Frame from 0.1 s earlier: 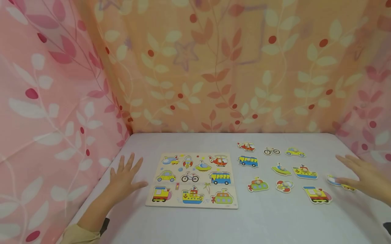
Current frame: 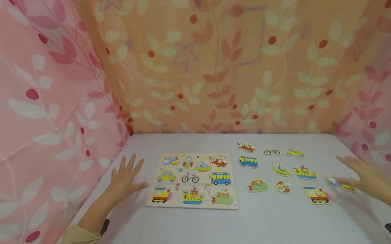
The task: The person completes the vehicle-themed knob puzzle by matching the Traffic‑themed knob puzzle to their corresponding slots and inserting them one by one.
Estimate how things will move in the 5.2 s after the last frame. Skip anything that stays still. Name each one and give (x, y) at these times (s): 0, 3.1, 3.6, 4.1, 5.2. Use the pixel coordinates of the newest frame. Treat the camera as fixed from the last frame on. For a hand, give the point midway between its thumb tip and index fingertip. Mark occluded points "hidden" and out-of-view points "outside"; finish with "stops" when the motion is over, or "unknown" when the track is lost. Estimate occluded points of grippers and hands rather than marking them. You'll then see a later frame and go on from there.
blue and yellow aircraft puzzle piece: (340, 182) hidden (301, 170) (291, 169) (271, 166)
left hand: (143, 174) (153, 195) (153, 195) unknown

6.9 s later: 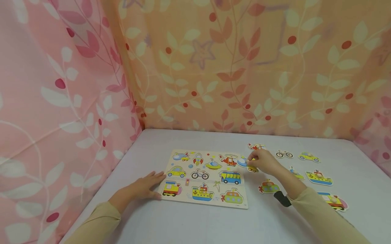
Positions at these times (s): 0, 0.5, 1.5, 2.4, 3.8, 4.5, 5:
blue and yellow aircraft puzzle piece: (247, 164) (238, 162) (224, 159) (210, 163) (193, 158) (187, 157) (184, 155)
right hand: (248, 164) (240, 162) (225, 158) (211, 163) (193, 159) (187, 157) (185, 155)

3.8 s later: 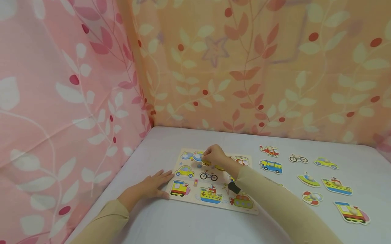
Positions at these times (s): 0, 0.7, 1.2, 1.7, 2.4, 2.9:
blue and yellow aircraft puzzle piece: (202, 159) (196, 157) (192, 155) (189, 155) stops
right hand: (202, 159) (196, 156) (193, 155) (190, 154) (190, 156) (192, 152)

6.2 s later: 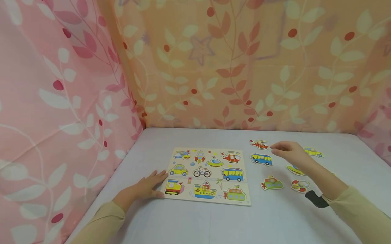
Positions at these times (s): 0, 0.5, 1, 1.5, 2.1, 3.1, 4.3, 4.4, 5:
rocket puzzle piece: (299, 186) (299, 186) (299, 186) (299, 186) (299, 186) (300, 186) (277, 167) (275, 167) (263, 163)
right hand: (270, 150) (283, 157) (291, 167) (300, 179) (301, 186) (299, 185) (277, 167) (275, 167) (263, 164)

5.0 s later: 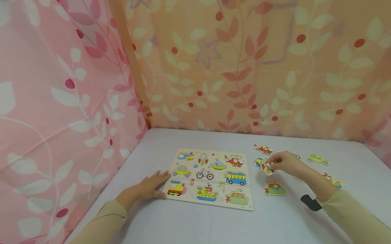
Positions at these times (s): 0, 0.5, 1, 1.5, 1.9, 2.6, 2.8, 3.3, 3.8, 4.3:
rocket puzzle piece: (266, 167) (255, 165) (242, 163) (233, 163) (228, 161) (216, 160) (210, 160) (206, 159) (203, 159) (202, 159)
right hand: (266, 168) (254, 166) (242, 164) (233, 163) (229, 161) (216, 158) (212, 158) (206, 158) (204, 158) (202, 161)

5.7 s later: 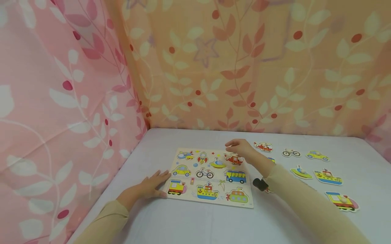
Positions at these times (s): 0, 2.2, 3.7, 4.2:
right hand: (226, 147) (281, 159) (300, 173) (301, 173)

